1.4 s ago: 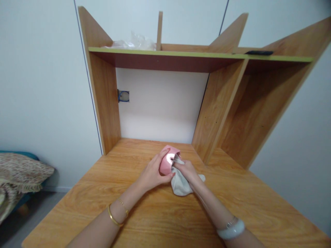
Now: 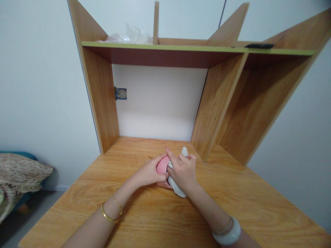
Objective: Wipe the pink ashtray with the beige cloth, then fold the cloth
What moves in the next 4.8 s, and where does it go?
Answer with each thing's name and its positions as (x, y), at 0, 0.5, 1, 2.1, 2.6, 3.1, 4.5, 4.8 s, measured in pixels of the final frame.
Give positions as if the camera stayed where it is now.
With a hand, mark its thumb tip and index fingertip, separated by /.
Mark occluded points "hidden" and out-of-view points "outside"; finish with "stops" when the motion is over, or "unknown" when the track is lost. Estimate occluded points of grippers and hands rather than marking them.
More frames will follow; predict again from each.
pink ashtray: (164, 169) (162, 168) (162, 164) (155, 148) (179, 155) (219, 173) (216, 169) (216, 169)
beige cloth: (178, 179) (177, 180) (179, 180) (166, 172) stops
left hand: (167, 176)/(169, 154) (164, 170)/(164, 152) (163, 167)/(162, 150) (147, 146)/(146, 141) (160, 154)/(155, 143) (156, 157)/(157, 146) (148, 151)/(151, 150) (144, 169)/(148, 170)
right hand: (168, 162)/(167, 149) (168, 162)/(169, 159) (168, 165)/(166, 167) (166, 150)/(163, 148) (186, 154)/(186, 157) (224, 173)/(222, 173) (222, 162)/(223, 159) (188, 184)/(183, 184)

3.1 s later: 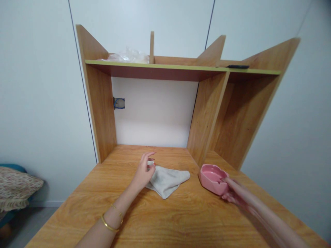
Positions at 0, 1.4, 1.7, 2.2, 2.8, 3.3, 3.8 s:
beige cloth: (166, 180) (166, 180) (166, 180) (162, 178) (167, 168) (162, 146) (161, 147)
left hand: (154, 165)/(155, 154) (146, 159)/(149, 158) (142, 178)/(146, 178) (137, 184)/(143, 183) (141, 162)/(142, 161) (138, 128)/(137, 127) (135, 138)/(135, 136)
right hand: (219, 179)/(218, 178) (216, 168)/(217, 164) (186, 191)/(181, 192) (183, 185)/(180, 189) (191, 153)/(189, 154) (184, 125)/(182, 125) (186, 139)/(185, 138)

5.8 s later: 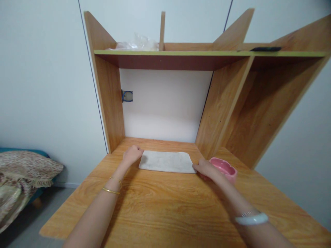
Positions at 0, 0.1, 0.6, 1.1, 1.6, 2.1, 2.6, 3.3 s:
beige cloth: (167, 162) (167, 162) (161, 162) (152, 161) (146, 162) (149, 160) (146, 161) (162, 170)
left hand: (140, 151)/(139, 157) (140, 149)/(138, 156) (137, 149)/(136, 157) (130, 146)/(130, 154) (129, 147)/(129, 156) (131, 157)/(131, 165) unknown
right hand: (195, 166)/(198, 174) (193, 167)/(198, 178) (182, 152)/(182, 155) (143, 153)/(144, 154) (144, 145)/(145, 147) (135, 154)/(136, 157) (161, 156)/(163, 163) (176, 172)/(181, 179)

